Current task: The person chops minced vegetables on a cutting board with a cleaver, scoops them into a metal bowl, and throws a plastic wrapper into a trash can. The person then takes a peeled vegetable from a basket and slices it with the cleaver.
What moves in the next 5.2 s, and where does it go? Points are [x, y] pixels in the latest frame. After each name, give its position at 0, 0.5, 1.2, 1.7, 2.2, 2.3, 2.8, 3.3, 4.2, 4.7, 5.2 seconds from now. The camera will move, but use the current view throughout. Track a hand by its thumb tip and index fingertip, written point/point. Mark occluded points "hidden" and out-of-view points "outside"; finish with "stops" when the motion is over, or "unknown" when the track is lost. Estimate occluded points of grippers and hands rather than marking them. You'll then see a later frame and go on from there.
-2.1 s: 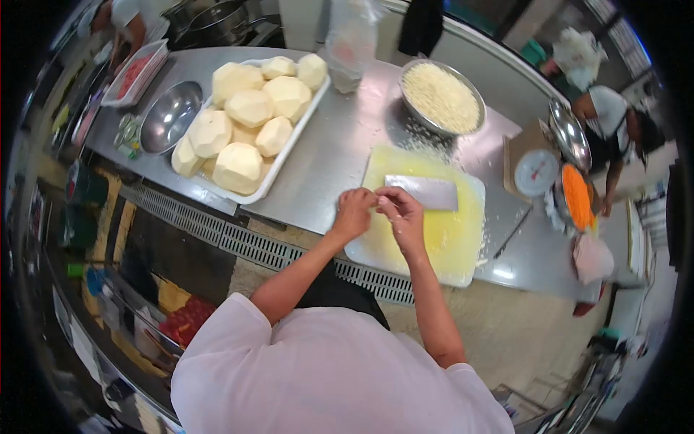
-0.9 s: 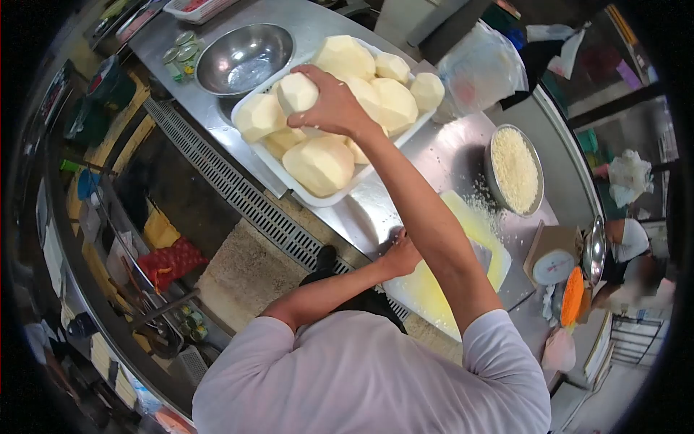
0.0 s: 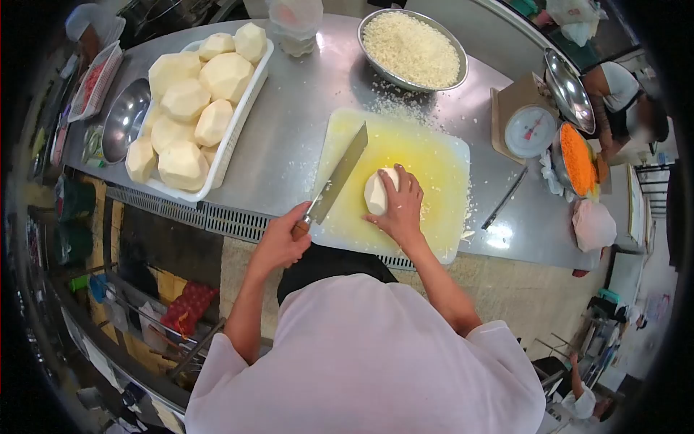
steel cleaver with wooden handle: [338, 177] [363, 170] [378, 183] [389, 159] [395, 158] [390, 171] [381, 167] [382, 166] [385, 170] [388, 161] [386, 168]
left hand: [308, 238]/[311, 212] [336, 213]/[329, 209] [338, 235]/[334, 224] [354, 211]/[350, 206] [358, 211]/[351, 205] [347, 233]/[340, 225] [356, 212]/[350, 208] [363, 209]/[357, 203] [350, 248]/[343, 241] [362, 213]/[358, 205] [357, 231]/[352, 221]
right hand: [371, 216]/[386, 171] [382, 179]/[382, 172] [382, 181]/[381, 172] [383, 181]/[382, 171] [384, 182]/[383, 172] stops

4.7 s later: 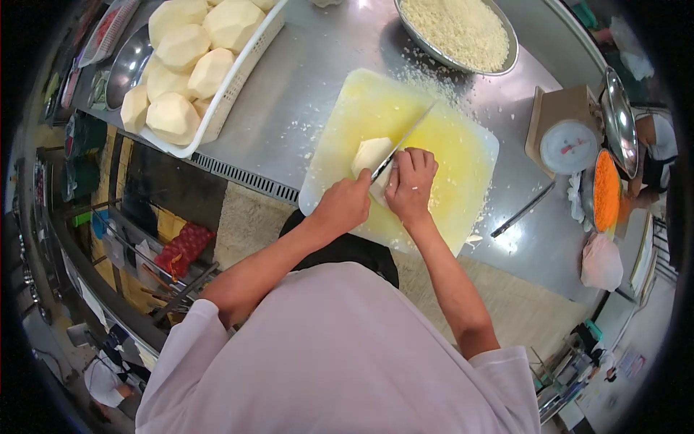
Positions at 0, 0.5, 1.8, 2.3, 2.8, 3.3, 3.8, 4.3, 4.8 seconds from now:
steel cleaver with wooden handle: [398, 148] [394, 154] [393, 158] [390, 170] [388, 175] [408, 144] [402, 146] [390, 164] [389, 171]
peeled white root vegetable: [383, 179] [381, 173] [381, 170] [381, 169] [381, 169] [396, 174] [417, 183] [400, 186] [392, 180]
left hand: [361, 195]/[358, 186] [351, 215]/[348, 203] [355, 211]/[352, 200] [344, 230]/[339, 219] [338, 238]/[335, 227] [372, 192]/[367, 185] [367, 187]/[363, 178] [351, 212]/[352, 197] [335, 222]/[343, 202]
right hand: [396, 165]/[398, 157] [398, 169]/[398, 157] [402, 170]/[401, 158] [404, 169]/[403, 160] [405, 169]/[406, 158] [407, 174]/[421, 163] [407, 209]/[423, 167] [414, 203]/[418, 177] [413, 184]/[413, 169]

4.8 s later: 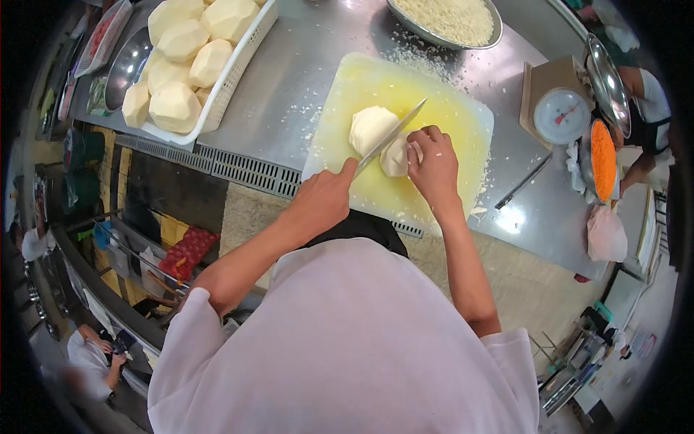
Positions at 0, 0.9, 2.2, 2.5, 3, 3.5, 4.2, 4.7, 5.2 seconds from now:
steel cleaver with wooden handle: [388, 138] [416, 120] [423, 117] [424, 117] [408, 129] [404, 134] [401, 142] [410, 128] [411, 128]
left hand: [339, 192]/[346, 171] [370, 166]/[374, 148] [379, 164]/[384, 149] [379, 163]/[383, 150] [363, 174]/[364, 164] [354, 184]/[361, 169] [351, 196]/[356, 179] [365, 172]/[369, 159] [367, 173]/[370, 161]
right hand: [413, 152]/[412, 137] [414, 151]/[411, 140] [414, 313]/[411, 313] [412, 313]/[409, 313] [458, 245]/[459, 246] [416, 146]/[413, 139] [418, 147]/[416, 143] [444, 250]/[439, 251] [418, 296]/[410, 300]

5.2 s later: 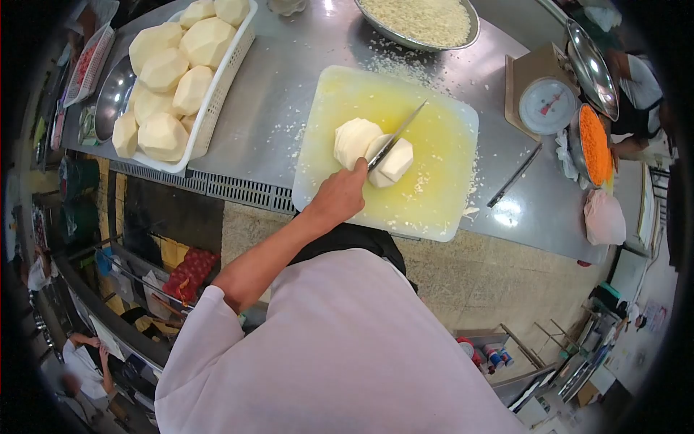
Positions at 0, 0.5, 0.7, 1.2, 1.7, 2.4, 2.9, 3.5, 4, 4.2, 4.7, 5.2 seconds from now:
steel cleaver with wooden handle: [394, 138] [392, 140] [387, 148] [397, 142] [398, 142] [393, 150] [403, 145] [411, 134] [415, 141] [405, 151] [407, 150] [411, 154]
left hand: [354, 186]/[356, 174] [353, 184]/[354, 174] [343, 199]/[341, 188] [357, 191]/[361, 174] [353, 196]/[354, 179] [350, 206]/[353, 191] [362, 197]/[363, 182] [372, 180]/[374, 164] [368, 192]/[373, 174] [362, 206]/[362, 192] [364, 204]/[366, 189] [367, 208]/[369, 192]
right hand: [418, 300]/[411, 304] [425, 193]/[427, 186] [399, 163]/[398, 156] [400, 163]/[397, 154] [402, 164]/[398, 157] [404, 164]/[399, 156] [405, 165]/[402, 157] [406, 168]/[402, 160] [406, 169]/[404, 162] [408, 168]/[407, 163] stops

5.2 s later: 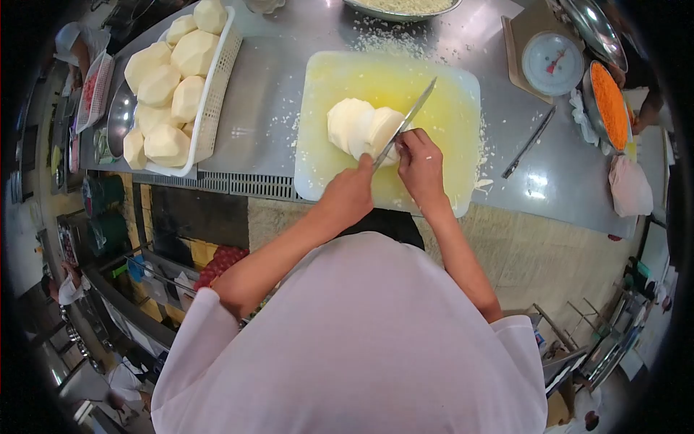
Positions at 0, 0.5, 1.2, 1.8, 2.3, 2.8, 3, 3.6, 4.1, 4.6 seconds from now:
steel cleaver with wooden handle: [402, 127] [396, 132] [406, 130] [413, 122] [274, 102] [285, 115] [277, 117] [275, 115] [268, 115] [272, 104]
peeled white root vegetable: [367, 130] [365, 130] [367, 129] [365, 125] [360, 132] [371, 132] [373, 131] [374, 128] [374, 120] [379, 114]
left hand: [363, 188]/[364, 171] [353, 192]/[355, 176] [365, 187]/[361, 177] [382, 162]/[377, 152] [273, 160]/[266, 156] [281, 165]/[277, 166] [276, 169]/[273, 171] [276, 171]/[275, 173] [270, 172]/[268, 174] [274, 156]/[271, 158]
right hand: [404, 146]/[401, 141] [404, 148]/[403, 142] [410, 151]/[410, 146] [408, 159]/[408, 152] [360, 141]/[356, 109] [358, 109]/[343, 101] [374, 106]/[359, 103] [329, 150]/[321, 118] [331, 142]/[328, 104] [332, 132]/[327, 101]

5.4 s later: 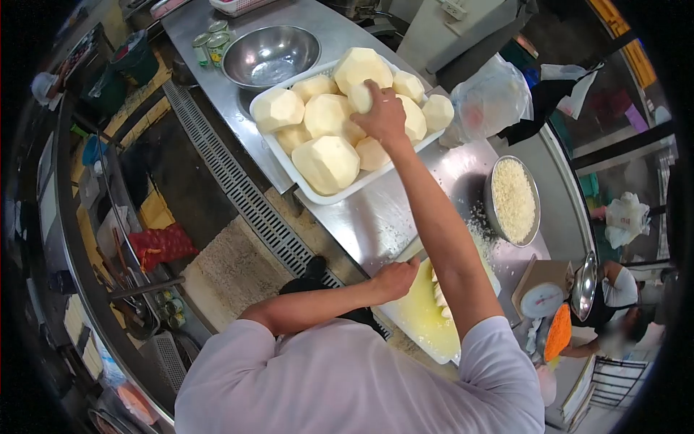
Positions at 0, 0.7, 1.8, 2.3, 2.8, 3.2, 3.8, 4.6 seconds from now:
steel cleaver with wooden handle: [413, 248] [438, 240] [465, 350] [491, 333] [476, 319] [460, 348] [457, 362] [469, 287]
peeled white root vegetable: [367, 100] [498, 293] [467, 349] [466, 351] [468, 343] [498, 350] stops
small blemished vegetable scrap: hidden hidden hidden hidden [470, 309] [464, 339] [453, 352] hidden
left hand: [402, 278]/[408, 265] [397, 269]/[404, 252] [429, 353]/[447, 346] [457, 338]/[468, 331] [435, 307]/[460, 309] [438, 323]/[453, 328] [441, 337]/[450, 341] [431, 305]/[432, 302]
right hand: [359, 118]/[372, 85] [518, 294]/[506, 276] [454, 355]/[469, 349] [451, 357]/[473, 349] [452, 351]/[469, 340] [480, 353]/[484, 335] [451, 361]/[456, 334] [483, 348]/[492, 342]

